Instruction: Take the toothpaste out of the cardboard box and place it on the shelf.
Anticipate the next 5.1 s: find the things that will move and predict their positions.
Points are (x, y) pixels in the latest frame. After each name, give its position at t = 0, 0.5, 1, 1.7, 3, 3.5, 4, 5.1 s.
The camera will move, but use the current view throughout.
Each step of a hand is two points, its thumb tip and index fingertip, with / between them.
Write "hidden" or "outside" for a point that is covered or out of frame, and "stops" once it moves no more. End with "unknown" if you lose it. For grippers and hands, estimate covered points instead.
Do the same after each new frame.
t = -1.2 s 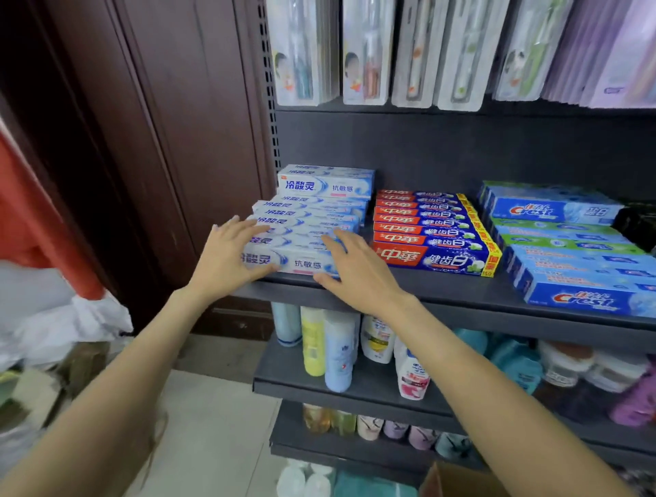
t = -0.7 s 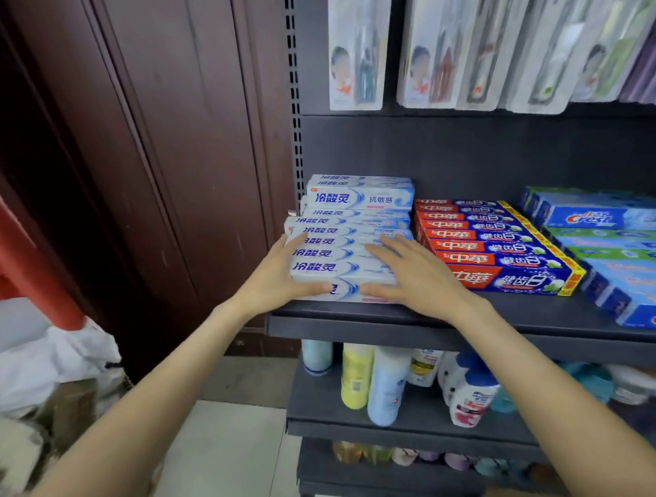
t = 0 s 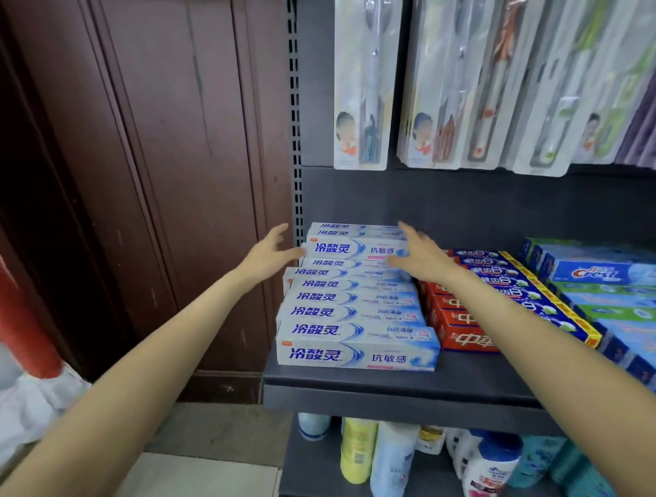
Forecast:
left hand: (308, 249)/(289, 224) (332, 264)/(309, 223) (333, 266)/(302, 224) (338, 261)/(306, 215) (329, 286)/(327, 268) (320, 268)/(293, 248) (326, 349)/(314, 309) (328, 291)/(301, 273)
right hand: (385, 260)/(400, 221) (381, 264)/(388, 221) (375, 260)/(389, 221) (371, 258)/(388, 221) (366, 276)/(380, 279) (374, 269)/(388, 249) (363, 327)/(388, 288) (363, 301)/(383, 282)

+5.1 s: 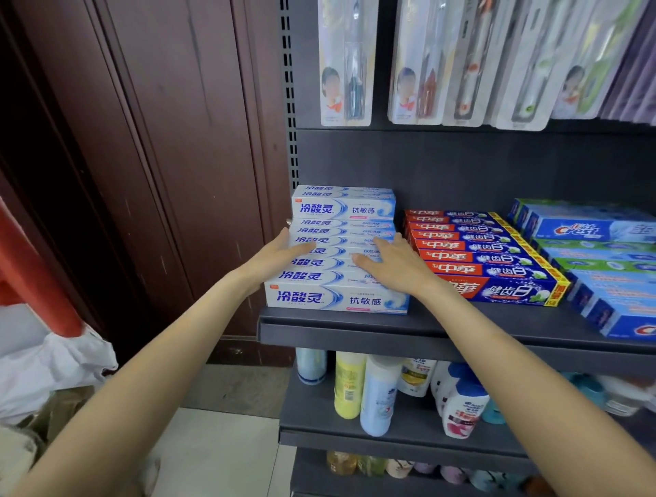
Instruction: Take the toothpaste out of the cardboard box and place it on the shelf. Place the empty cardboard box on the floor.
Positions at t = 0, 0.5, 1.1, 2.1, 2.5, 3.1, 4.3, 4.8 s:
row of white-and-blue toothpaste boxes: (338, 266) (338, 267) (336, 265) (365, 280) hidden hidden hidden hidden
left hand: (318, 244)/(295, 230) (317, 252)/(302, 233) (309, 237)/(292, 210) outside outside outside unknown
right hand: (351, 254)/(373, 240) (352, 252)/(373, 238) (362, 243)/(365, 224) outside outside outside unknown

